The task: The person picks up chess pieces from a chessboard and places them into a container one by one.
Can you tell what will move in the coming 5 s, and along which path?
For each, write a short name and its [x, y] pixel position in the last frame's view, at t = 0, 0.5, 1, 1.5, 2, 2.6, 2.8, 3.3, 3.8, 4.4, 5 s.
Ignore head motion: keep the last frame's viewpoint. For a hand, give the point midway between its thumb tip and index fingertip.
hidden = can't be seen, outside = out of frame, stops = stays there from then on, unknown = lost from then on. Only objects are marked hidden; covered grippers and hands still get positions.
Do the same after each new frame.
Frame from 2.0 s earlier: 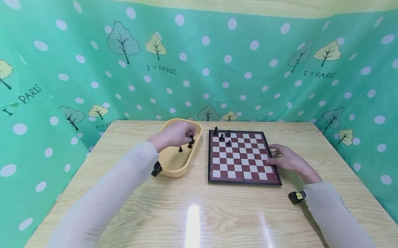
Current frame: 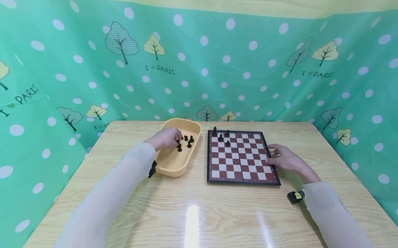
left hand: [175, 143] [174, 142] [175, 142] [175, 142] [183, 139] [196, 138] [201, 140] [213, 143] [220, 144] [224, 143] [227, 142]

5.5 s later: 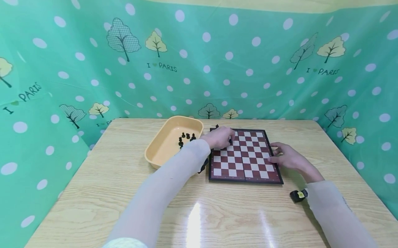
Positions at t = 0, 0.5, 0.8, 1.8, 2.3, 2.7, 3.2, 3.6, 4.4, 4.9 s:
small black chess pawn: [231, 141] [231, 142] [231, 143] [225, 143] [210, 140] [197, 135] [186, 129] [182, 128] [180, 136] [180, 137]
left hand: [229, 142] [230, 144] [229, 145] [222, 144] [207, 141] [194, 135] [183, 130] [179, 129] [176, 135] [175, 137]

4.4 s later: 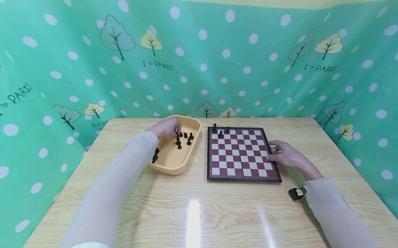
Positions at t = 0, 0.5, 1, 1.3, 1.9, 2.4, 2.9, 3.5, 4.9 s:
left hand: [173, 135] [173, 137] [173, 135] [174, 135] [176, 132] [182, 129] [196, 128] [212, 130] [219, 135]

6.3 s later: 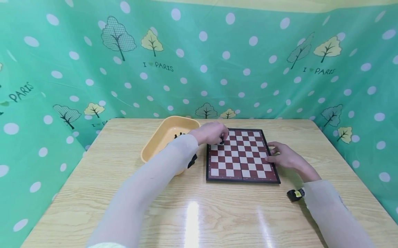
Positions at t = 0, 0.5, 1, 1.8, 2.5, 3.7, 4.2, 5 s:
black chess piece: [222, 141] [221, 142] [219, 142] [200, 138] [186, 138] [185, 147] stops
left hand: [220, 140] [220, 143] [217, 141] [198, 138] [182, 137] [183, 147] [183, 147] [181, 144]

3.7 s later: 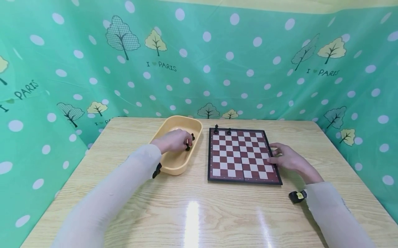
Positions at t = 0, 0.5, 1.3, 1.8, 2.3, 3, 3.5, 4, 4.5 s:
left hand: [185, 147] [185, 146] [184, 144] [185, 139] [191, 136] [207, 134] [213, 131] [216, 127] [216, 126]

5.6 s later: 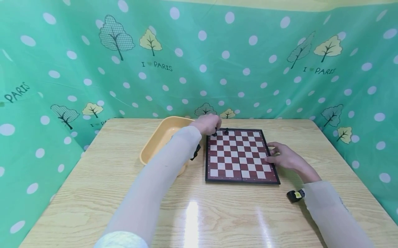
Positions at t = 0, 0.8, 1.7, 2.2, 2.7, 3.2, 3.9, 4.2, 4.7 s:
tall black chess king: [215, 132] [218, 134] [208, 140] [196, 140] [187, 139] [173, 140] [170, 146] stops
left hand: [214, 130] [216, 133] [206, 139] [194, 139] [183, 137] [172, 140] [168, 146] stops

